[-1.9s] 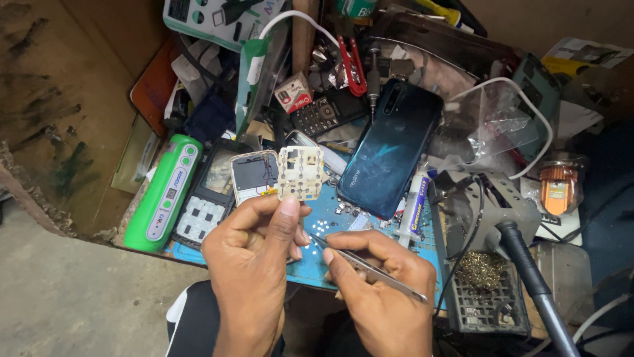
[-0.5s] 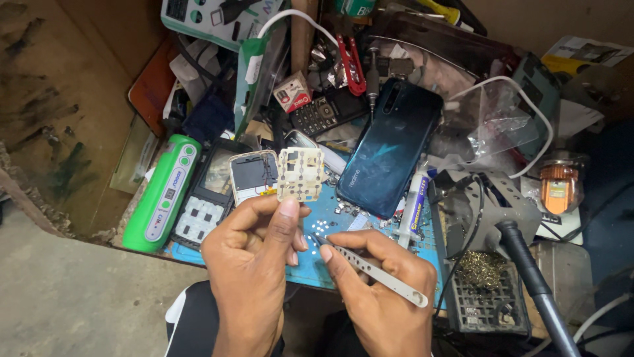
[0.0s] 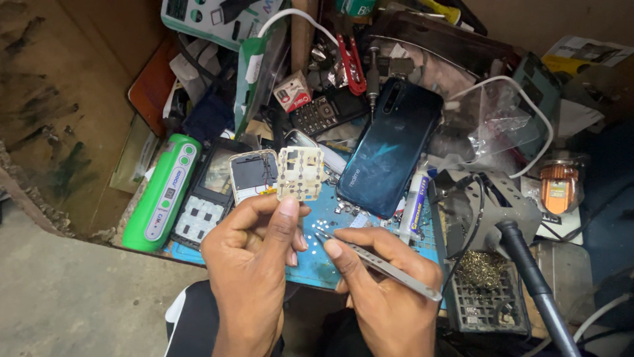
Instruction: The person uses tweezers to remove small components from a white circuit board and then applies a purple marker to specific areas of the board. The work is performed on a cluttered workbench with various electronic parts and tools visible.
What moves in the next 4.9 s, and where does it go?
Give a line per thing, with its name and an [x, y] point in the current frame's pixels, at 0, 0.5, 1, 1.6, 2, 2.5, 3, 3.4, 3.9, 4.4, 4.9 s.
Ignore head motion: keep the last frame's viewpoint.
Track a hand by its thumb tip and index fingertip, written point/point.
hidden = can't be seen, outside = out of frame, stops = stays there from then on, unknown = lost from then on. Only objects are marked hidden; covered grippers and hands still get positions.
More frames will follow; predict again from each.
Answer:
small white perforated keypad board: [300, 173] [303, 173] [346, 196] [355, 204] [348, 213] [333, 222] [332, 216] [323, 215] [329, 222] stops
metal tweezers: [379, 265] [400, 265] [415, 261] [428, 265] [413, 265] [404, 270] [399, 265] [399, 259] [390, 259] [392, 261] [408, 262]
left hand: [295, 205]/[301, 206] [297, 206]/[303, 205] [318, 220]/[337, 228] [309, 220]/[342, 234] [279, 203]/[316, 205] [277, 201]/[271, 160] [307, 216]/[271, 163] [299, 217]/[250, 163] [307, 220]/[258, 162] [310, 225]/[261, 163] [311, 221]/[269, 164]
right hand: [332, 243]/[336, 230] [352, 233]/[347, 227] [376, 235]/[361, 228] [380, 235]/[366, 236] [373, 240]/[360, 243] [361, 249]/[346, 256] [356, 245]/[343, 249] [368, 241]/[344, 244] [350, 253]/[339, 253] [351, 253]/[345, 257] [361, 245]/[350, 240]

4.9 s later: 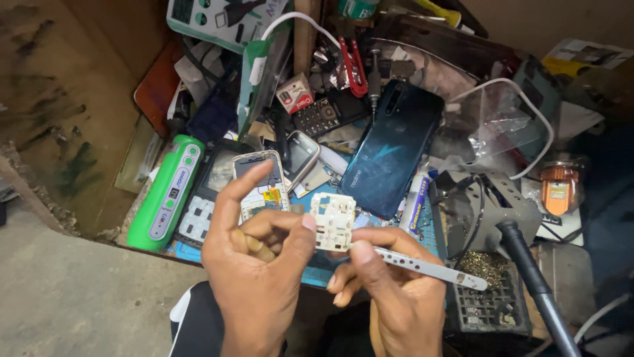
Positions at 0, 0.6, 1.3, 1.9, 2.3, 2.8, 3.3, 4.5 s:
small white perforated keypad board: [332, 222] [336, 207] [343, 219] [337, 223] [330, 250] [348, 276] [377, 263] [362, 263]
metal tweezers: [408, 263] [428, 266] [420, 270] [418, 269] [464, 291] [436, 314] [454, 309] [435, 308]
left hand: [311, 223]/[270, 165] [318, 215]/[299, 178] [297, 207]/[298, 197] [311, 224]/[287, 189] [305, 249]/[288, 219] [325, 273]/[312, 248] [318, 270]/[314, 248] [314, 240]/[297, 212]
right hand: [361, 246]/[350, 241] [383, 239]/[367, 235] [369, 246]/[358, 246] [361, 247]/[351, 249] [434, 253]/[410, 238] [367, 281]/[380, 257] [399, 268]/[412, 256] [382, 271]/[392, 254]

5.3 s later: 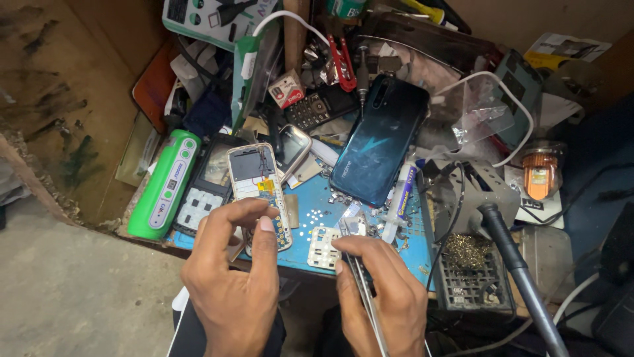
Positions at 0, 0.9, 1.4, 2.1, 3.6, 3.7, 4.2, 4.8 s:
metal tweezers: [364, 293] [382, 257] [327, 221] [311, 131] [318, 152] stops
purple marker-like syringe: [402, 197] [402, 197] [402, 197] [402, 197] [419, 196] [422, 198] [372, 219] [372, 233]
left hand: [266, 223]/[262, 207] [370, 285]/[359, 248] [328, 251]/[330, 241] [296, 232]/[298, 208] [417, 223]/[398, 199] [423, 217]/[404, 196] [357, 241]/[344, 228] [350, 263]/[339, 251]
right hand: [343, 265]/[342, 242] [374, 259]/[390, 186] [365, 247]/[366, 222] [328, 176]/[332, 166] [425, 295]/[421, 279] [426, 294]/[424, 278] [431, 295]/[419, 275] [417, 291]/[419, 251]

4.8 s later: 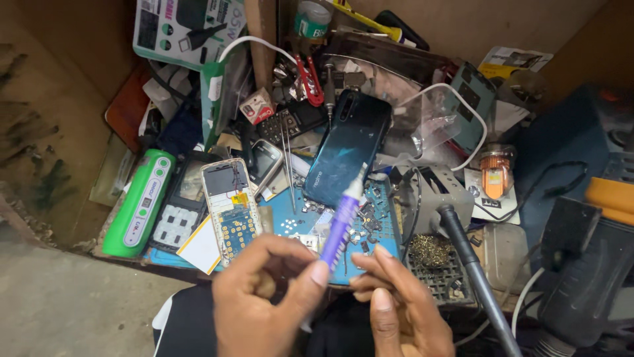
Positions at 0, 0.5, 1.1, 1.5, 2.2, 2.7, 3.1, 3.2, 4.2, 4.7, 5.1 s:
small white perforated keypad board: [305, 245] [305, 245] [305, 245] [305, 245] [305, 245] [299, 257] [298, 257] stops
purple marker-like syringe: [335, 242] [371, 261] [339, 282] [371, 297] [370, 254] [361, 273] [358, 269] [357, 271] [355, 273] stops
left hand: [319, 272]/[309, 261] [315, 266]/[328, 268] [286, 264]/[305, 251] [310, 274]/[314, 243] [287, 267]/[279, 246] [285, 268]/[275, 246] [285, 266]/[277, 249] [285, 266]/[277, 249] [286, 266]/[268, 233] [280, 262]/[267, 235] [279, 262]/[266, 237]
right hand: [383, 295]/[385, 255] [380, 297]/[374, 262] [438, 323]/[375, 268] [492, 337]/[394, 292] [480, 301]/[384, 245] [457, 293]/[383, 268] [445, 291]/[373, 282] [444, 291]/[370, 289] [435, 299]/[365, 298] stops

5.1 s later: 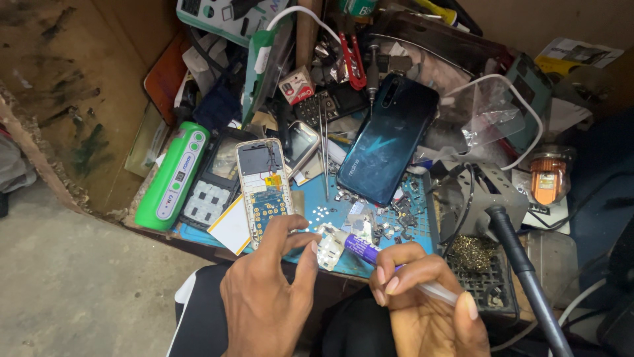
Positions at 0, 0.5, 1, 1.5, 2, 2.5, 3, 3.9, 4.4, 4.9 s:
purple marker-like syringe: [393, 265] [390, 265] [400, 266] [401, 266] [404, 273] [399, 273] [397, 274] [421, 284] [407, 283] [407, 282]
right hand: [476, 300]/[396, 297] [472, 300]/[392, 291] [496, 301]/[410, 289] [491, 304]/[407, 289] [495, 305]/[411, 298] [486, 306]/[404, 300] [480, 305]/[401, 298] [518, 323]/[428, 312] [494, 319]/[412, 310] [492, 317]/[412, 310]

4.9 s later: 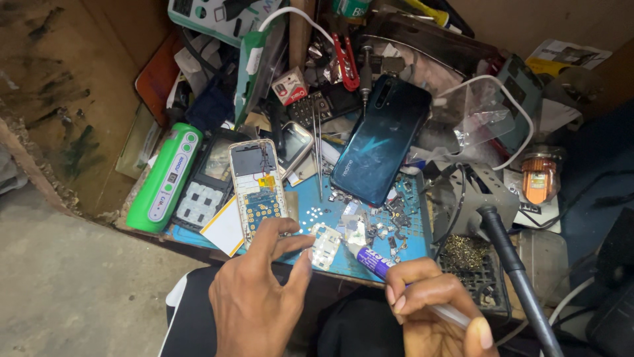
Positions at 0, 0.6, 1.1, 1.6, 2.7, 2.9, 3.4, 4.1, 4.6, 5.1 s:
right hand: [486, 315]/[407, 309] [497, 317]/[411, 313] [515, 327]/[421, 316] [494, 314]/[411, 310] [488, 319]/[407, 319] [486, 316]/[405, 317] [495, 324]/[412, 316] [477, 315]/[394, 308] [473, 313]/[392, 309] [477, 315]/[396, 315]

